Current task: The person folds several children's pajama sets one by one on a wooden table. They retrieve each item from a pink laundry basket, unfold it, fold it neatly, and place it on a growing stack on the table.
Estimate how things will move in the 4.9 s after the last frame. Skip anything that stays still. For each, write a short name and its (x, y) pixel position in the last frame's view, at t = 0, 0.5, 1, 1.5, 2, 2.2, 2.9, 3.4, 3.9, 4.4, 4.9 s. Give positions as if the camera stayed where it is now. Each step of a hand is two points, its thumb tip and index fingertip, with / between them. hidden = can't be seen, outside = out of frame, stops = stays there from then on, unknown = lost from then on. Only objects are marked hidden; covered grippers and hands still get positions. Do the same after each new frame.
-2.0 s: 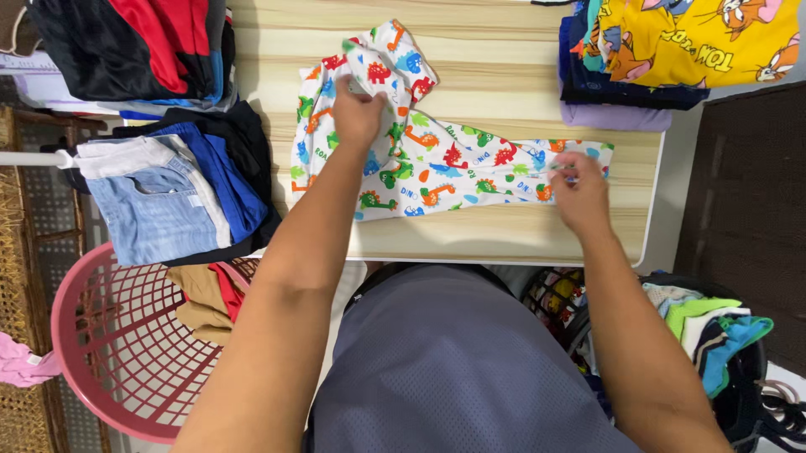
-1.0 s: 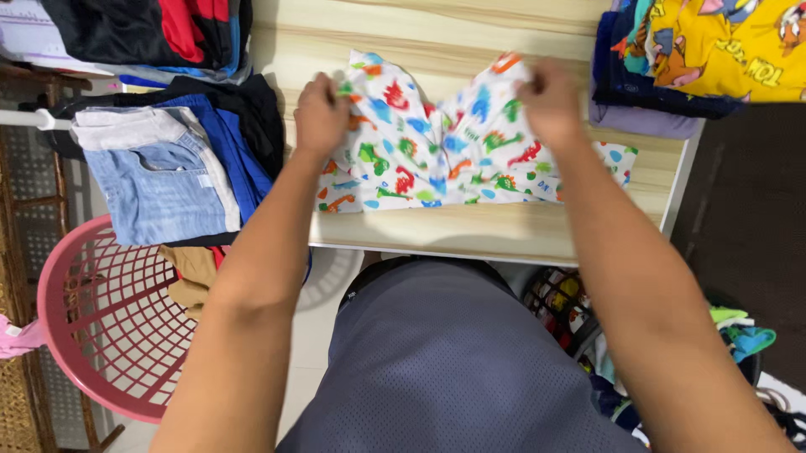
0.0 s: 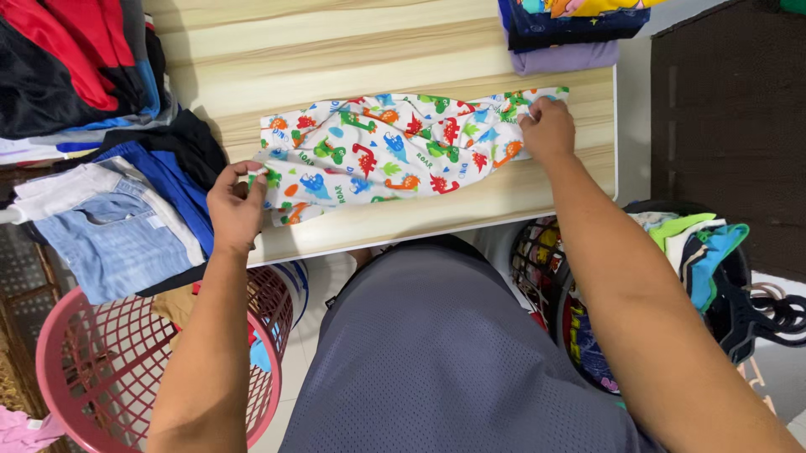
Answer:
white dinosaur-print pajama pants: (403, 148) (405, 145) (392, 130) (406, 136) (403, 141) (410, 139) (401, 144) (403, 141) (401, 145) (370, 145) (364, 146)
left hand: (261, 179)/(258, 171) (238, 162)/(220, 132) (254, 160)/(234, 141) (281, 194)/(266, 174) (266, 172)/(258, 167) (267, 123)/(252, 132) (236, 116)/(224, 114) (315, 193)/(300, 145) (324, 205)/(302, 154) (307, 203)/(296, 184) (315, 206)/(304, 192)
right hand: (523, 119)/(535, 115) (603, 80)/(599, 83) (542, 106)/(552, 72) (552, 131)/(567, 98) (561, 121)/(572, 91) (555, 102)/(571, 85) (540, 112)/(562, 85) (539, 128)/(563, 109) (530, 113)/(543, 98) (471, 135)/(496, 112) (460, 141)/(465, 125)

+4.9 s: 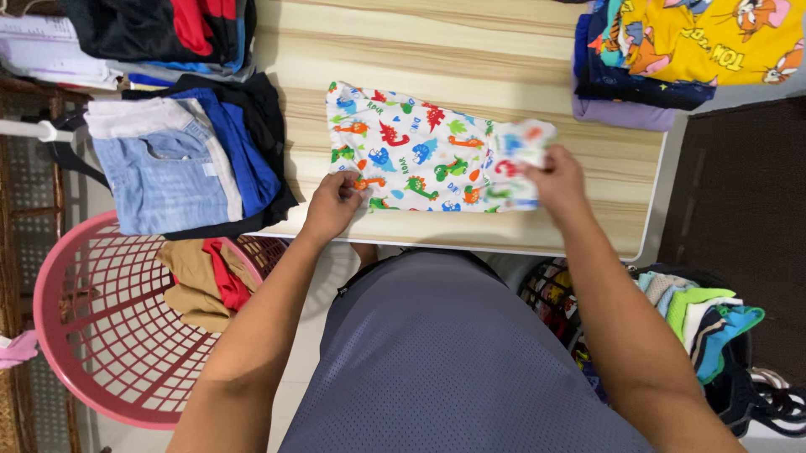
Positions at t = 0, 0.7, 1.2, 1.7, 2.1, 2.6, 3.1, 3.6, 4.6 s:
white dinosaur-print pajama pants: (428, 151) (412, 155) (378, 157) (384, 155) (469, 169) (761, 88) outside outside hidden
left hand: (364, 194)/(356, 179) (380, 217)/(373, 196) (361, 167)/(346, 147) (366, 162)/(375, 162) (426, 170)/(446, 158) (663, 101)/(682, 64) (713, 31)/(684, 9) (497, 198)/(492, 172) (293, 309)/(290, 311)
right hand: (520, 171)/(529, 157) (469, 169)/(479, 159) (409, 182)/(424, 162) (398, 182)/(398, 151) (493, 229)/(478, 188) (743, 139)/(734, 102) outside (693, 13)/outside (352, 244)/(343, 221)

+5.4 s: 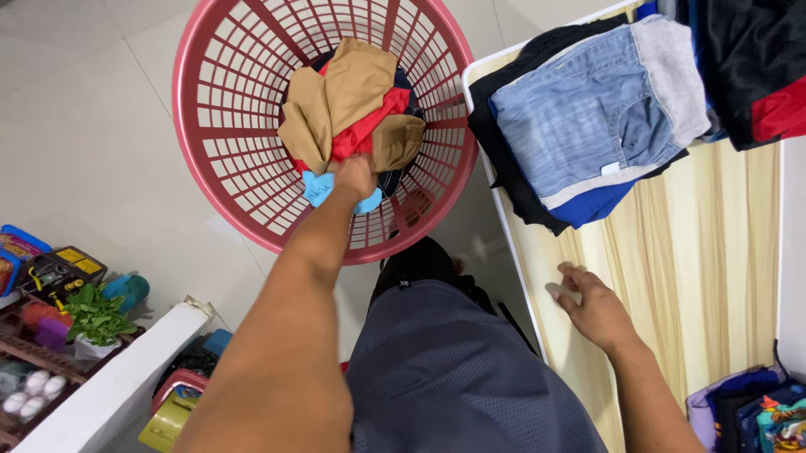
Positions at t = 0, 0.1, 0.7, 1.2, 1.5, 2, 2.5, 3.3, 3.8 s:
red pants: (365, 128) (368, 138) (577, 423) outside outside outside outside outside outside
left hand: (374, 176)/(371, 168) (398, 177)/(398, 178) outside/(615, 447) outside outside outside outside outside unknown
right hand: (556, 295)/(562, 268) (546, 300)/(550, 273) (628, 372)/(615, 315) outside outside outside outside outside outside

